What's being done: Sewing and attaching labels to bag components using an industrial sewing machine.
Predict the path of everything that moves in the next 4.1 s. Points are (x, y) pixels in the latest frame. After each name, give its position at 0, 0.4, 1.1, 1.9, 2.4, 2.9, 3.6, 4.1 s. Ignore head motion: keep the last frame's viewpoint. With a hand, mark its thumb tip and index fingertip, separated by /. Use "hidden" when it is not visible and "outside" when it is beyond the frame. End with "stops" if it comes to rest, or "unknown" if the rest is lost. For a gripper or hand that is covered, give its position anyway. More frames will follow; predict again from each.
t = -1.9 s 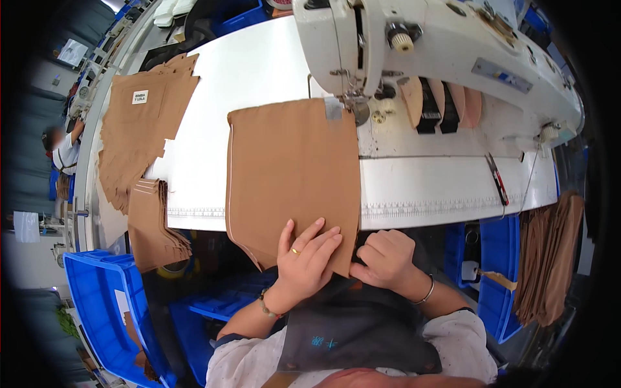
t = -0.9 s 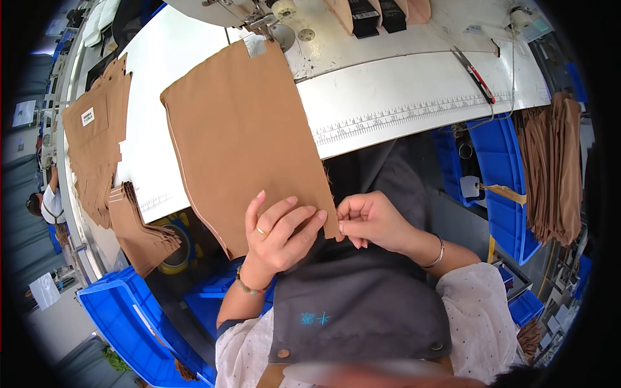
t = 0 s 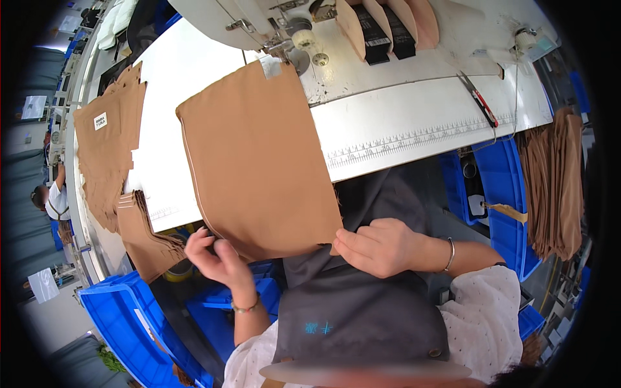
brown fabric bag lining: (260, 162) (259, 168) (252, 147) (245, 119) (236, 100) (228, 76) (222, 81) (211, 72)
left hand: (225, 237)/(219, 232) (210, 227)/(216, 233) (203, 204)/(208, 209) (191, 153)/(193, 162) (188, 126)/(184, 136) (241, 100)/(240, 84) (271, 114)/(291, 96) (263, 92)/(278, 77)
right hand: (341, 250)/(346, 241) (344, 252)/(349, 242) (339, 217)/(346, 203) (328, 157)/(335, 154) (312, 118)/(319, 115) (312, 105)/(314, 103) (323, 111)/(310, 106) (317, 95)/(327, 92)

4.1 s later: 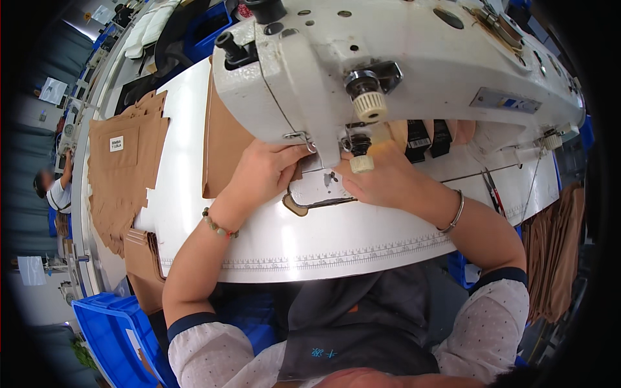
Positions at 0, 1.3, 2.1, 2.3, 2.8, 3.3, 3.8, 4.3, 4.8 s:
brown fabric bag lining: (243, 134) (243, 218) (261, 214) (257, 214) (260, 212) (248, 204) stops
left hand: (292, 164)/(310, 152) (300, 179)/(295, 173) (313, 153)/(306, 151) (313, 146)/(309, 139) (313, 144)/(309, 133) (331, 273)/(325, 236) (314, 254)/(313, 260) (315, 270)/(319, 275) (312, 259)/(315, 257)
right hand: (346, 179)/(356, 176) (329, 237)/(317, 220) (344, 213)/(337, 205) (345, 207)/(337, 200) (344, 205)/(337, 196) (349, 260)/(343, 255) (346, 257)/(335, 250) stops

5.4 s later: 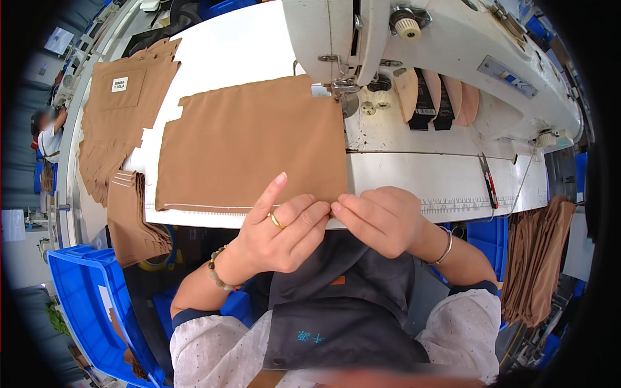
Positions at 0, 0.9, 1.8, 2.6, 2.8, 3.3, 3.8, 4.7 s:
brown fabric bag lining: (254, 147) (258, 143) (249, 113) (249, 86) stops
left hand: (318, 218)/(317, 218) (325, 189)/(319, 173) (320, 135)/(316, 125) (328, 132)/(332, 117) (320, 139)/(327, 129) (313, 142)/(324, 132) stops
right hand: (348, 214)/(343, 205) (350, 227)/(347, 219) (354, 178)/(357, 173) (355, 136)/(344, 128) (355, 139)/(345, 132) (360, 143)/(340, 133) (358, 144)/(344, 135) (364, 142)/(343, 131)

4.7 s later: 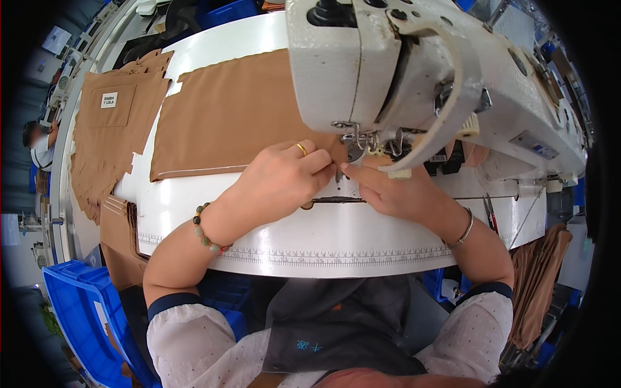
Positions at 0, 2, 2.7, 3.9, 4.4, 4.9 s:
brown fabric bag lining: (247, 116) (261, 242) (257, 280) (238, 201) (254, 189) (254, 181)
left hand: (315, 183)/(328, 169) (228, 230)/(215, 199) (232, 231)/(233, 233) (312, 146)/(313, 144) (314, 145)/(317, 131) (333, 140)/(327, 118)
right hand: (366, 181)/(345, 170) (335, 288)/(320, 276) (318, 253)/(321, 251) (322, 231)/(328, 228) (329, 217)/(325, 208) (335, 222)/(338, 212)

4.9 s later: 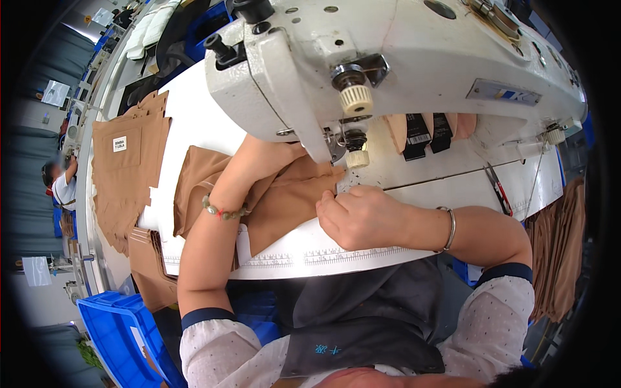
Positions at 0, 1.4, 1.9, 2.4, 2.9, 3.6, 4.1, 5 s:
brown fabric bag lining: (254, 194) (239, 162) (239, 179) (234, 171) (229, 161) (229, 159) (184, 140) (237, 207)
left hand: (319, 143)/(311, 125) (303, 185)/(308, 166) (306, 193)/(317, 162) (307, 180)/(317, 154) (302, 147)/(302, 142) (180, 134)/(167, 135) (206, 193)/(198, 190) (249, 208)/(248, 213)
right hand: (336, 220)/(337, 210) (334, 200)/(336, 196) (339, 210)/(335, 200) (340, 199)/(335, 186) (336, 184)/(338, 179) (335, 183)/(336, 173) (340, 181)/(330, 166) (293, 225)/(282, 200)

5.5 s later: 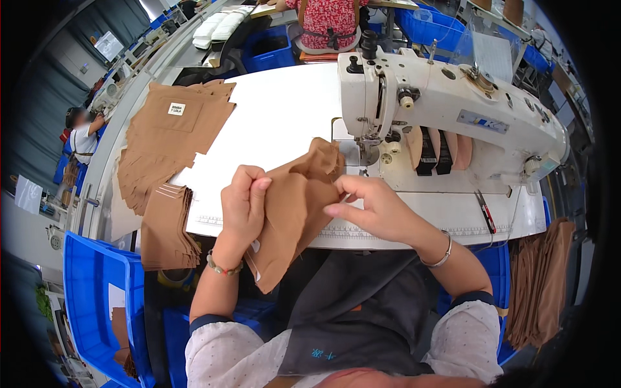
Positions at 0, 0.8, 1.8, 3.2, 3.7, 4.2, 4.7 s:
brown fabric bag lining: (293, 206) (223, 236) (294, 187) (293, 159) (296, 162) (291, 163) (286, 152)
left hand: (266, 174)/(263, 181) (183, 188)/(184, 189) (341, 164)/(340, 163) (344, 194)/(350, 169) (334, 198)/(348, 183) (340, 190)/(358, 171) (337, 168)/(349, 158)
right hand: (329, 207)/(340, 208) (267, 230)/(271, 220) (354, 220)/(351, 208) (360, 195)/(363, 193) (360, 201)/(358, 193) (363, 208)/(361, 195) (360, 191)/(360, 181)

